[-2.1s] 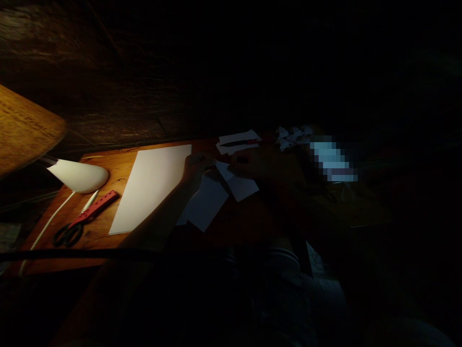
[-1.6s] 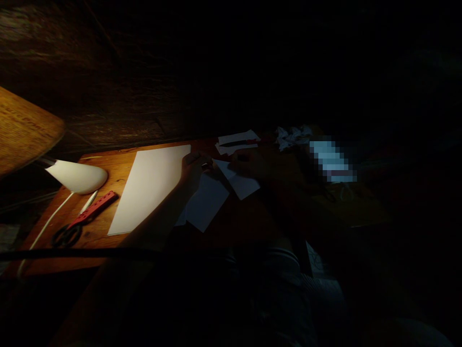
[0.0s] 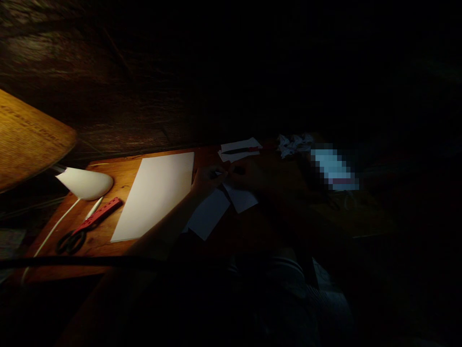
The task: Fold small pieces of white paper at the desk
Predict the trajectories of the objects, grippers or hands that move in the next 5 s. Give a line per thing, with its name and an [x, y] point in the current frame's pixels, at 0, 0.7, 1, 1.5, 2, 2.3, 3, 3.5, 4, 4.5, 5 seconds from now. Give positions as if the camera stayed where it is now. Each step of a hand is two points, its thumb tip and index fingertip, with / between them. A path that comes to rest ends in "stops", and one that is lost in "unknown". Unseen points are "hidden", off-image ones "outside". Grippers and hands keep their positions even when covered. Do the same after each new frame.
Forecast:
small white paper with pointed fold: [237, 193] [229, 186] [227, 185] [226, 186] [224, 187] [229, 189] [236, 184] [236, 190] [236, 193] [238, 190] [240, 189]
left hand: [227, 176]/[225, 176] [213, 168]/[213, 168] [212, 166]/[211, 168] [221, 169]/[217, 169] [225, 171]/[220, 170] [226, 174]/[224, 173] [211, 166]/[210, 165] [220, 175]/[220, 175] [222, 177]/[221, 178] [217, 176]/[216, 177] [214, 175]/[213, 177]
right hand: [227, 175]/[230, 178] [230, 172]/[234, 174] [231, 172]/[235, 173] [232, 170]/[234, 173] [227, 171]/[229, 174] [228, 173]/[229, 174] [234, 171]/[237, 171] [232, 175]/[233, 176] [231, 177]/[231, 178] [232, 177]/[236, 176] [232, 177]/[238, 178]

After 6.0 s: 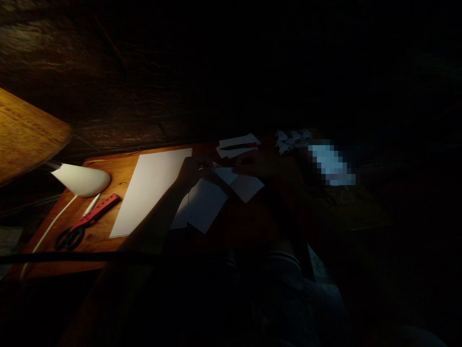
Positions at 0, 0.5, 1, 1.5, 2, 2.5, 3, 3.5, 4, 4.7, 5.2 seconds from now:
small white paper with pointed fold: [240, 182] [236, 180] [234, 178] [230, 169] [224, 172] [225, 173] [221, 181] [224, 178] [227, 188] [223, 188] [223, 188]
left hand: [213, 170]/[212, 172] [208, 167]/[206, 169] [205, 165]/[204, 167] [200, 150]/[199, 155] [213, 154]/[216, 158] unknown
right hand: [234, 170]/[238, 171] [234, 168]/[236, 170] [235, 166]/[237, 167] [236, 158]/[239, 161] [226, 169]/[232, 164] [226, 167]/[227, 160] [226, 165]/[228, 160] [234, 164]/[231, 159] [232, 165]/[227, 157] [227, 159]/[229, 164] [228, 162]/[229, 161]

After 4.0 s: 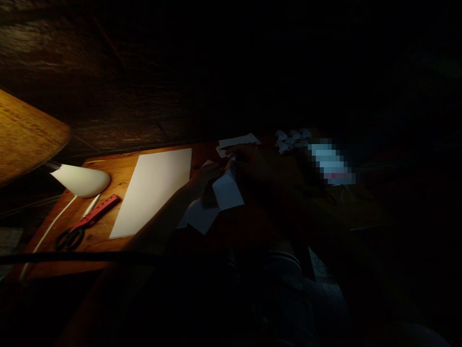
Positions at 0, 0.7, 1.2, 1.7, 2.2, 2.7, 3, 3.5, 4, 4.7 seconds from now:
small white paper with pointed fold: [227, 188] [223, 188] [223, 189] [224, 190] [223, 190] [221, 180] [221, 177] [228, 183] [230, 183] [230, 186]
left hand: [225, 171]/[225, 170] [227, 179]/[226, 172] [229, 181]/[226, 178] [232, 184]/[225, 174] [231, 184]/[227, 175] [227, 173]/[221, 165] [225, 169]/[217, 165] [222, 164]/[217, 168] [220, 162]/[214, 170] [213, 158]/[212, 163]
right hand: [232, 165]/[227, 157] [227, 159]/[229, 164] [228, 162]/[229, 161] [226, 161]/[233, 168] [227, 160]/[235, 166] [226, 166]/[232, 170] [223, 170]/[229, 173] [227, 174]/[232, 174] [221, 172]/[232, 174] [222, 174]/[232, 176]

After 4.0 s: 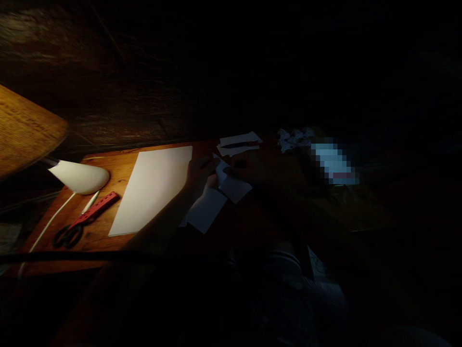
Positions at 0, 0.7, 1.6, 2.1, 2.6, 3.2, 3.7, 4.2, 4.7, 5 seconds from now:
small white paper with pointed fold: [231, 182] [231, 184] [232, 178] [229, 176] [230, 178] [233, 175] [235, 172] [235, 171] [236, 178] [234, 183]
left hand: [221, 160]/[215, 169] [215, 156]/[213, 161] [224, 165]/[215, 174] [222, 163]/[212, 172] [224, 165]/[217, 173] [225, 165]/[220, 174] [225, 166]/[222, 175] [225, 166]/[220, 174] [224, 163]/[220, 171] [222, 162]/[216, 170]
right hand: [222, 170]/[233, 173] [223, 173]/[233, 175] [226, 165]/[236, 170] [229, 164]/[236, 168] [226, 167]/[237, 170] [228, 162]/[239, 166] [233, 157]/[242, 162] [233, 157]/[243, 161] [231, 163]/[240, 166] [227, 171]/[237, 171]

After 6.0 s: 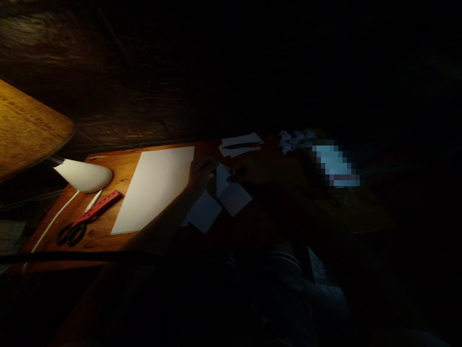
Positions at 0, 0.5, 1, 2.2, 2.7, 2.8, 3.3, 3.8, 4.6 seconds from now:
left hand: [218, 164]/[216, 168] [218, 161]/[215, 167] [224, 166]/[217, 172] [233, 179]/[223, 181] [232, 179]/[222, 182] [232, 180]/[222, 182] [231, 179]/[218, 181] stops
right hand: [226, 182]/[235, 181] [226, 182]/[235, 180] [225, 174]/[237, 174] [227, 169]/[238, 173] [229, 169]/[240, 169] [229, 169]/[241, 169] [240, 146]/[248, 160] [230, 159]/[239, 166] [229, 161]/[235, 168]

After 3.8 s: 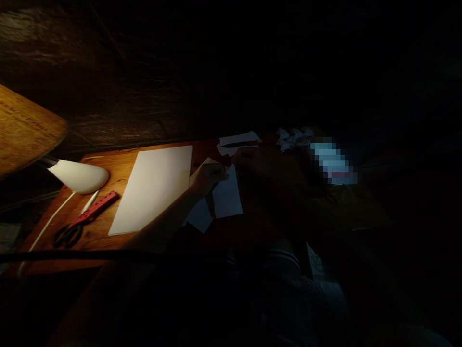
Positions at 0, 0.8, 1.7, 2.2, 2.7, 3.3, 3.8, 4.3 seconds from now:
small white paper with pointed fold: [226, 192] [227, 191] [228, 184] [229, 183] [235, 178] [233, 177] [229, 184] [227, 188]
left hand: [230, 178]/[218, 180] [229, 175]/[218, 178] [225, 170]/[219, 175] [224, 170]/[217, 174] [224, 169]/[218, 173] [222, 171]/[219, 171] [227, 172]/[221, 174] [226, 174]/[221, 176]
right hand: [228, 158]/[237, 164] [227, 160]/[234, 167] [224, 169]/[228, 167] [226, 168]/[229, 167] [232, 161]/[235, 161] [231, 160]/[234, 159] [225, 168]/[228, 166] [225, 172]/[227, 169]

